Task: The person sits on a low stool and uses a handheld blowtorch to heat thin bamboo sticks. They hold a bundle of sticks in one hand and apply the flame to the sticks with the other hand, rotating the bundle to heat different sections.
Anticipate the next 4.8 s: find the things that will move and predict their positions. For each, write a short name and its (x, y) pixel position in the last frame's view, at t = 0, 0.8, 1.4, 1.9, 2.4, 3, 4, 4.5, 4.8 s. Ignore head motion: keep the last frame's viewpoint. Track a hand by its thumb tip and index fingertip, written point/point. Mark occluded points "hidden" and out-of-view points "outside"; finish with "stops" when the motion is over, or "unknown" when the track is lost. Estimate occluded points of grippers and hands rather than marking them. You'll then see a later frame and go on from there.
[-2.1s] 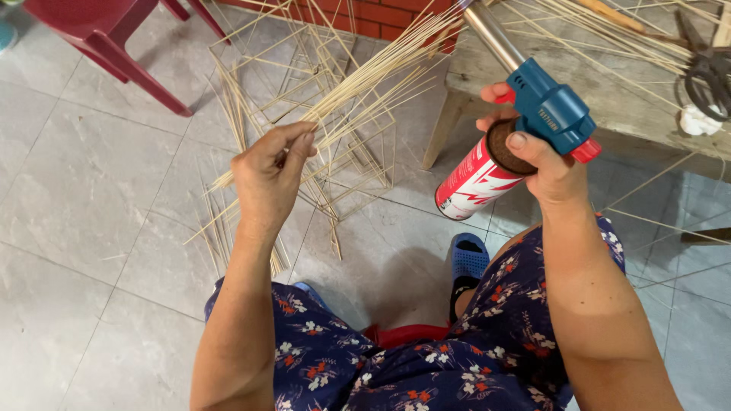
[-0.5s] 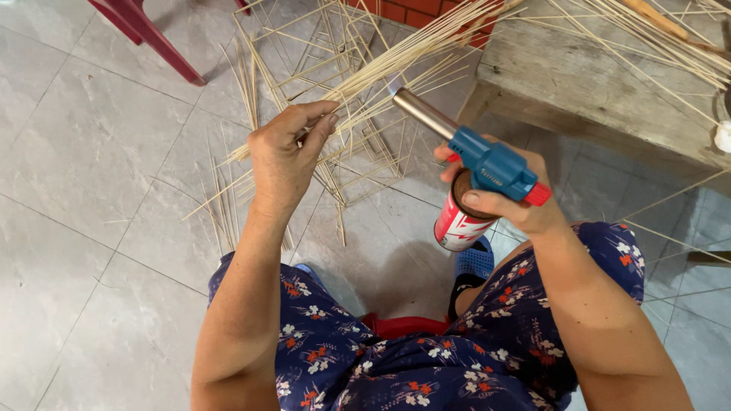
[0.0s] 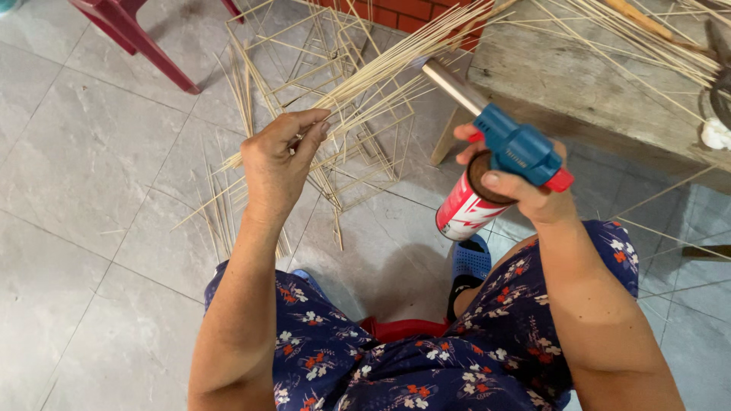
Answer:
blue blowtorch with red gas canister: (497, 166) (568, 142) (457, 154) (468, 142) (544, 112) (434, 179) (467, 151) (471, 151) (503, 128)
single thin bamboo stick: (354, 100) (362, 102) (405, 127) (403, 127) (355, 118) (329, 110) stops
left hand: (329, 125)/(324, 112) (331, 127)/(329, 113) (386, 144)/(388, 130) (380, 148)/(385, 129) (319, 140)/(316, 131) (313, 128)/(313, 123) (311, 129)/(309, 122) (314, 131)/(309, 125) (314, 134)/(309, 128)
right hand: (489, 179)/(479, 132) (570, 149)/(562, 98) (453, 166)/(438, 118) (468, 149)/(452, 100) (556, 109)/(545, 56) (431, 195)/(410, 157) (464, 163)/(452, 119) (467, 159)/(453, 114) (506, 130)/(496, 85)

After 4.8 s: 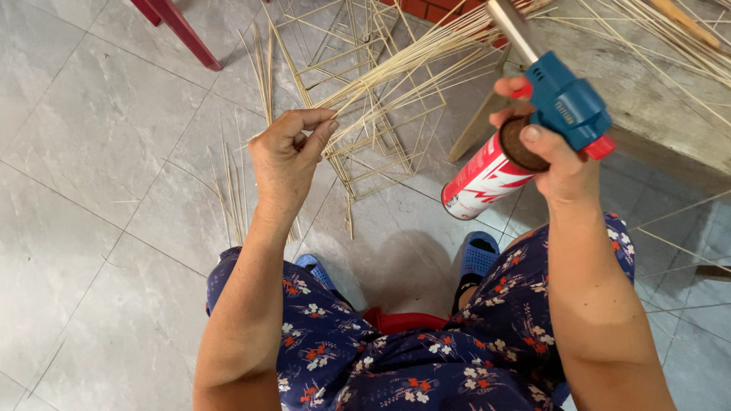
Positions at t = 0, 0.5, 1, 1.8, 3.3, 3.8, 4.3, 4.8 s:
blue blowtorch with red gas canister: (529, 131) (522, 135) (468, 155) (449, 155) (451, 149) (470, 140) (505, 136) (478, 141)
single thin bamboo stick: (356, 103) (353, 102) (353, 86) (352, 92) (309, 103) (333, 120) (264, 102) (251, 107)
left hand: (334, 124)/(330, 118) (332, 125)/(326, 117) (356, 116)/(359, 105) (388, 112)/(387, 107) (345, 106)/(356, 92) (372, 121)/(384, 110) (319, 103)/(330, 91) (334, 108)/(346, 98)
right hand: (532, 134)/(525, 87) (521, 133)/(521, 81) (469, 167)/(448, 117) (448, 156)/(434, 114) (449, 155)/(437, 99) (468, 142)/(454, 91) (514, 128)/(499, 81) (479, 143)/(464, 82)

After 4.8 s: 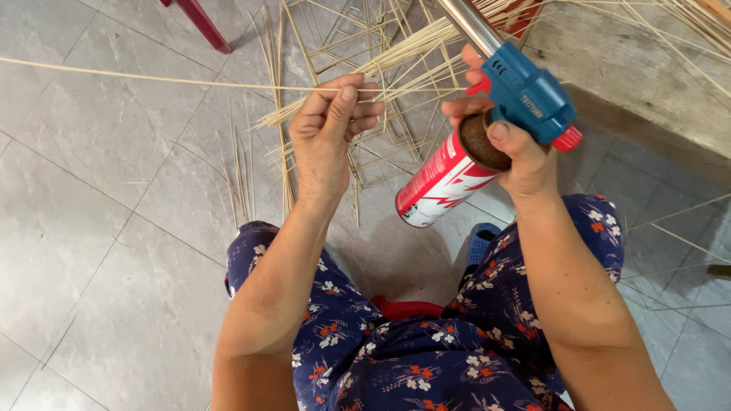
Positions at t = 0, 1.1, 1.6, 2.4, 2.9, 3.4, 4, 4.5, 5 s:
blue blowtorch with red gas canister: (493, 128) (536, 116) (533, 130) (495, 145) (516, 140) (529, 133) (461, 156) (473, 151) (489, 148)
single thin bamboo stick: (263, 87) (246, 88) (230, 89) (272, 84) (289, 71) (288, 69) (246, 95) (281, 82) (262, 90)
left hand: (347, 91)/(359, 81) (299, 77)/(309, 67) (257, 77)/(266, 64) (285, 79)/(287, 69) (270, 79)/(274, 72) (265, 77)/(270, 72) (284, 75)/(289, 72) (292, 73)/(296, 72) (299, 73)/(303, 75)
right hand: (496, 130)/(482, 67) (544, 107)/(539, 58) (527, 124)/(542, 74) (480, 150)/(488, 99) (504, 139)/(512, 94) (523, 129)/(534, 85) (446, 166)/(447, 120) (461, 155)/(462, 110) (476, 155)/(480, 113)

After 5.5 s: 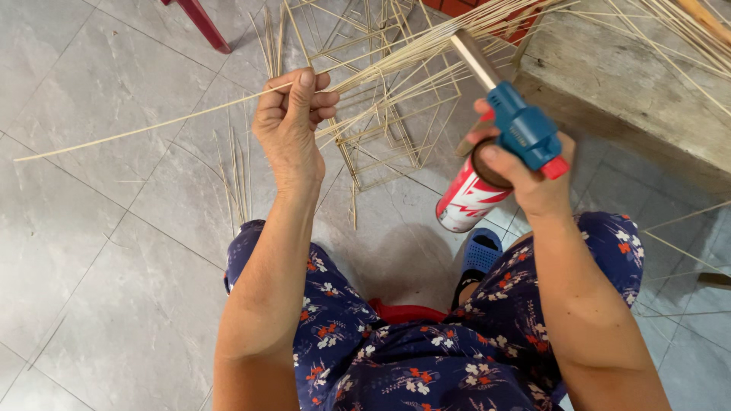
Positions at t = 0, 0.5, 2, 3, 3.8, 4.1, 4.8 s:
blue blowtorch with red gas canister: (498, 151) (488, 155) (470, 177) (525, 140) (500, 163) (524, 142) (556, 145)
single thin bamboo stick: (268, 90) (267, 90) (356, 99) (346, 99) hidden hidden hidden
left hand: (303, 77)/(308, 78) (313, 75)/(318, 73) (358, 105)/(367, 84) (329, 118)/(334, 99) (208, 234)/(187, 231) (188, 237)/(151, 215) (306, 224)/(291, 201)
right hand: (488, 152)/(493, 109) (475, 157)/(480, 117) (457, 194)/(454, 144) (520, 139)/(529, 100) (525, 144)/(524, 96) (529, 138)/(537, 90) (554, 138)/(569, 86)

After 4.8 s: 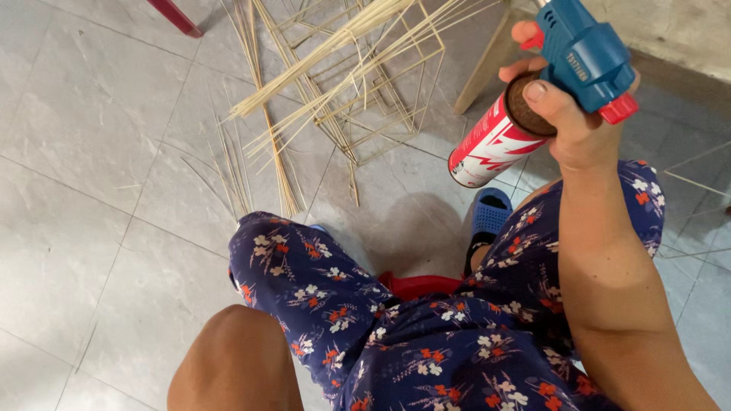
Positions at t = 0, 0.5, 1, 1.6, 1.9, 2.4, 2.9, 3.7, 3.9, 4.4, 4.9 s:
blue blowtorch with red gas canister: (541, 97) (558, 90) (530, 104) (489, 111) (492, 112) (491, 111) (483, 108) (491, 88) (509, 85) (520, 84) (524, 81)
bundle of thin bamboo sticks: (337, 42) (337, 42) (337, 42) (338, 19) (323, 25) (318, 20) (327, 20) (449, 77) (454, 73) (462, 70) (467, 67)
left hand: (260, 233)/(232, 214) (287, 153)/(272, 138) (304, 34)/(300, 15) (319, 38)/(315, 24) (310, 36)/(303, 20) (315, 26)/(307, 5) (324, 28)/(322, 13) (403, 102)/(400, 92) (387, 95)/(388, 90) (391, 94)/(386, 88) (375, 95)/(376, 79)
right hand: (537, 90)/(549, 26) (560, 85)/(572, 23) (520, 96)/(531, 52) (471, 119)/(476, 69) (476, 116)/(482, 68) (478, 114)/(481, 67) (485, 118)/(470, 57) (495, 93)/(474, 38) (516, 85)/(495, 29) (524, 84)/(506, 37) (533, 82)/(513, 38)

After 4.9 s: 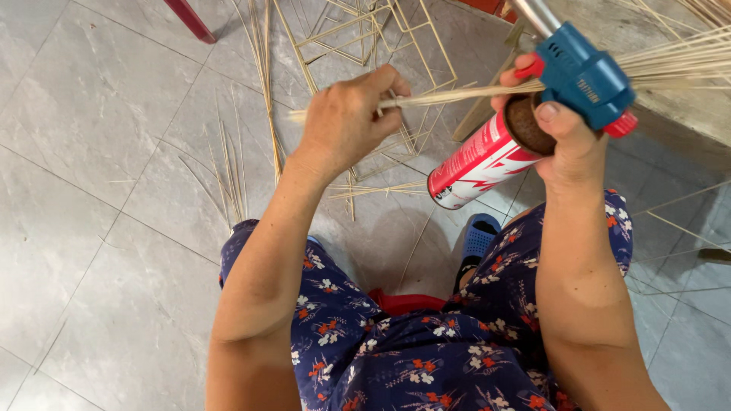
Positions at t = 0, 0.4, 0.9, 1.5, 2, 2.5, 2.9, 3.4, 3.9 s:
blue blowtorch with red gas canister: (537, 112) (541, 110) (535, 116) (526, 118) (521, 118) (517, 125) (524, 123) (516, 121) (502, 121)
bundle of thin bamboo sticks: (477, 92) (481, 91) (479, 90) (473, 88) (472, 85) (365, 47) (353, 47) (340, 50) (345, 56)
left hand: (394, 110)/(397, 95) (417, 109)/(413, 95) (405, 110)/(409, 106) (408, 110)/(414, 110) (402, 107)/(402, 103) (355, 58)/(347, 50) (322, 61)/(317, 52) (308, 57)/(307, 49) (312, 55)/(315, 36)
right hand: (545, 113)/(529, 72) (552, 109)/(539, 67) (540, 119)/(522, 73) (527, 122)/(507, 79) (523, 120)/(506, 76) (519, 127)/(501, 69) (528, 128)/(510, 67) (518, 128)/(502, 69) (501, 129)/(486, 72)

